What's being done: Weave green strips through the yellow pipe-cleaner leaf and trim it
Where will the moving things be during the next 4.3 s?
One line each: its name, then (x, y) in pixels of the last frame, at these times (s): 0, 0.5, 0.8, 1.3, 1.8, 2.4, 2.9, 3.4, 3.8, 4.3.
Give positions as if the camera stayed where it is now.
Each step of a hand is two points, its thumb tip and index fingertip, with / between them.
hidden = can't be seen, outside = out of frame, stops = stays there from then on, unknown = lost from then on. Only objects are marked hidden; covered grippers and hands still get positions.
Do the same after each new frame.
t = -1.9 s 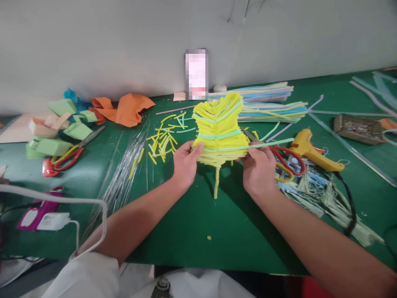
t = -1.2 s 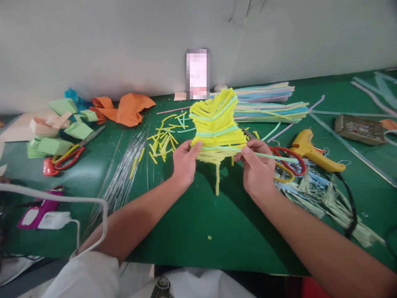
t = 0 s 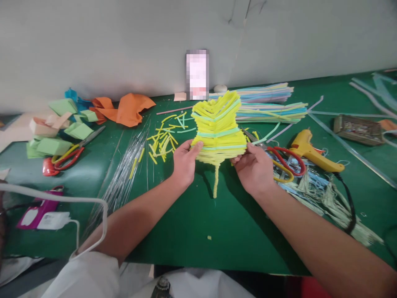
yellow pipe-cleaner leaf: (218, 132) (219, 132) (218, 130) (217, 130) (219, 130) (218, 130) (228, 133) (208, 146) (214, 146) (215, 152)
light green pipe-cleaner strip: (233, 147) (232, 148) (229, 148) (226, 148) (225, 149) (224, 148) (241, 159) (210, 155) (218, 153) (214, 162)
left hand: (203, 142)/(203, 142) (205, 141)/(205, 139) (203, 140)/(202, 137) (203, 142)/(202, 140) (204, 144)/(203, 141) (203, 142)/(203, 141) (214, 152)/(214, 147) (184, 140)/(181, 137) (203, 151)/(202, 151) (201, 161)/(204, 160)
right hand: (247, 144)/(245, 150) (245, 145)/(244, 147) (246, 143)/(247, 149) (244, 146)/(241, 143) (241, 147)/(238, 147) (245, 146)/(247, 150) (227, 154)/(219, 155) (229, 152)/(228, 144) (227, 154)/(234, 143) (224, 163)/(223, 164)

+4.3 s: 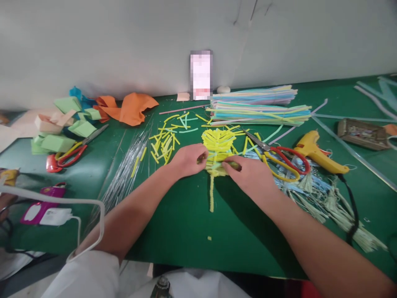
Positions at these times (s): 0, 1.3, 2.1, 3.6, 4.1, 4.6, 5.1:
scissors with red and yellow handles: (280, 159) (280, 159) (276, 151) hidden hidden hidden (288, 151)
left hand: (203, 161)/(205, 161) (203, 157)/(201, 156) (202, 153)/(200, 152) stops
right hand: (225, 164)/(225, 165) (238, 163)/(243, 154) (281, 159)/(281, 148) unknown

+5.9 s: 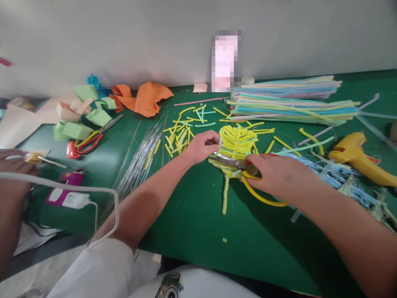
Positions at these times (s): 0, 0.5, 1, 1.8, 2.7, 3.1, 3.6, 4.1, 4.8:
scissors with red and yellow handles: (252, 171) (247, 172) (246, 171) (246, 170) (245, 172) (247, 170) (242, 167) stops
right hand: (249, 176)/(251, 169) (241, 174)/(245, 167) (242, 175)/(243, 169) (242, 175)/(240, 167) (244, 175)/(249, 172) (252, 174)/(249, 169) (243, 171)/(243, 163) (242, 170)/(242, 164) (245, 168)/(243, 168)

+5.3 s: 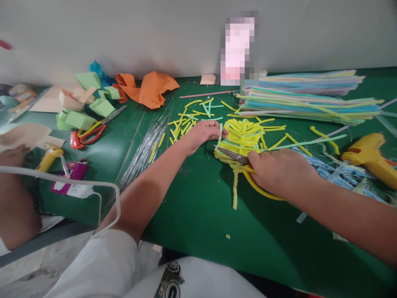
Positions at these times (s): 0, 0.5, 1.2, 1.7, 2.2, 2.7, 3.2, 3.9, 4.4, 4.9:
light green pipe-cleaner strip: (236, 155) (247, 161) hidden hidden (254, 156) (258, 154) (260, 153) (262, 154) (263, 154) (263, 150)
scissors with red and yellow handles: (253, 166) (307, 164) (308, 181) (310, 188) (308, 191) (304, 190) (299, 189) (290, 181) (286, 179) (281, 176)
left hand: (224, 133)/(219, 134) (235, 151)/(237, 141) (252, 160)/(253, 159) (259, 161)/(255, 162) (258, 159)/(254, 161) (256, 153)/(253, 154) (257, 152)/(253, 153) (259, 154)/(254, 155) (264, 154)/(258, 157) (261, 150)/(256, 151)
right hand: (256, 167)/(257, 167) (289, 162)/(298, 163) (301, 178)/(306, 180) (307, 189)/(310, 193) (305, 193)/(308, 195) (292, 203)/(304, 193) (293, 190)/(299, 188) (289, 183)/(292, 184) (284, 182)/(288, 181) (285, 180)/(285, 181)

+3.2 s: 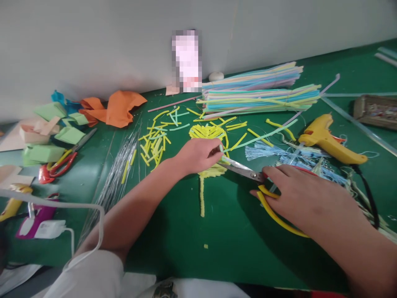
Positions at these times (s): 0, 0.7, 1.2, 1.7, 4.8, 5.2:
light green pipe-cleaner strip: (221, 156) (223, 156) (223, 156) (221, 152) (197, 161) (200, 153)
scissors with red and yellow handles: (266, 182) (257, 176) (253, 174) (249, 173) (270, 154) (264, 153)
left hand: (220, 154)/(218, 155) (223, 156)/(220, 158) (226, 156)/(223, 158) (222, 152)/(220, 153) (179, 114)/(178, 116) (224, 173)/(217, 165)
right hand: (260, 185)/(267, 181) (256, 179)/(260, 178) (251, 179)/(256, 176) (252, 176)/(254, 176) (267, 159)/(272, 146) (264, 156)/(273, 151)

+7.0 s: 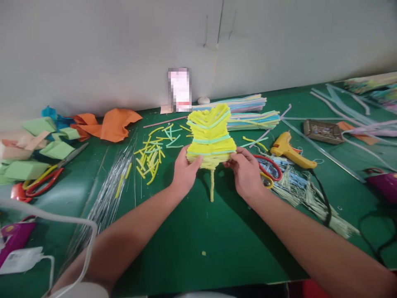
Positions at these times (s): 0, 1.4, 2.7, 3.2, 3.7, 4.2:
yellow pipe-cleaner leaf: (211, 138) (211, 144) (197, 170) (198, 171) (198, 171) (194, 165)
light green pipe-cleaner strip: (212, 154) (212, 156) hidden hidden (200, 179) (198, 175)
long light green pipe-cleaner strip: (248, 145) (248, 145) (248, 145) (247, 147) (218, 136) (159, 89)
left hand: (204, 155)/(197, 147) (204, 157)/(207, 156) (231, 154)/(235, 150) (224, 152)/(227, 150) (213, 120)/(207, 127) (173, 94)/(170, 99)
right hand: (231, 155)/(232, 152) (220, 156)/(215, 150) (202, 179)/(207, 184) (201, 178)/(205, 184) (203, 177)/(203, 183) (204, 172)/(203, 177)

